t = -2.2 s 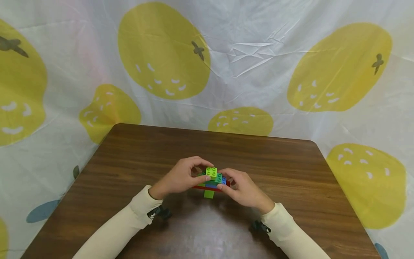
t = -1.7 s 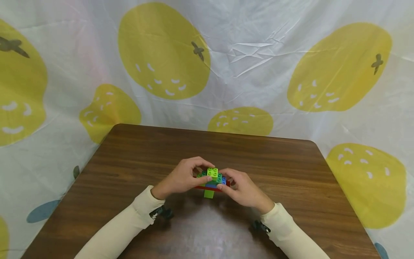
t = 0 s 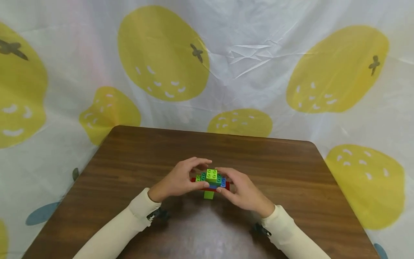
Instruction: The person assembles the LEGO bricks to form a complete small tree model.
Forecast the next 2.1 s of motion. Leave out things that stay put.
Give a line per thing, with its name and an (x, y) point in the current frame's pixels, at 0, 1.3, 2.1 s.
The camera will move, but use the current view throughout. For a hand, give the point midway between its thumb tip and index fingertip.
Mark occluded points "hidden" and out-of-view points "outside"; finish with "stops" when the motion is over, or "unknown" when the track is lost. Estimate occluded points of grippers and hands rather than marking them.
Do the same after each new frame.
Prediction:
small lime green square LEGO brick: (212, 175) (212, 169) (212, 165)
dark green rectangular LEGO brick: (212, 181) (212, 177) (212, 171)
left hand: (213, 172) (204, 172) (206, 173)

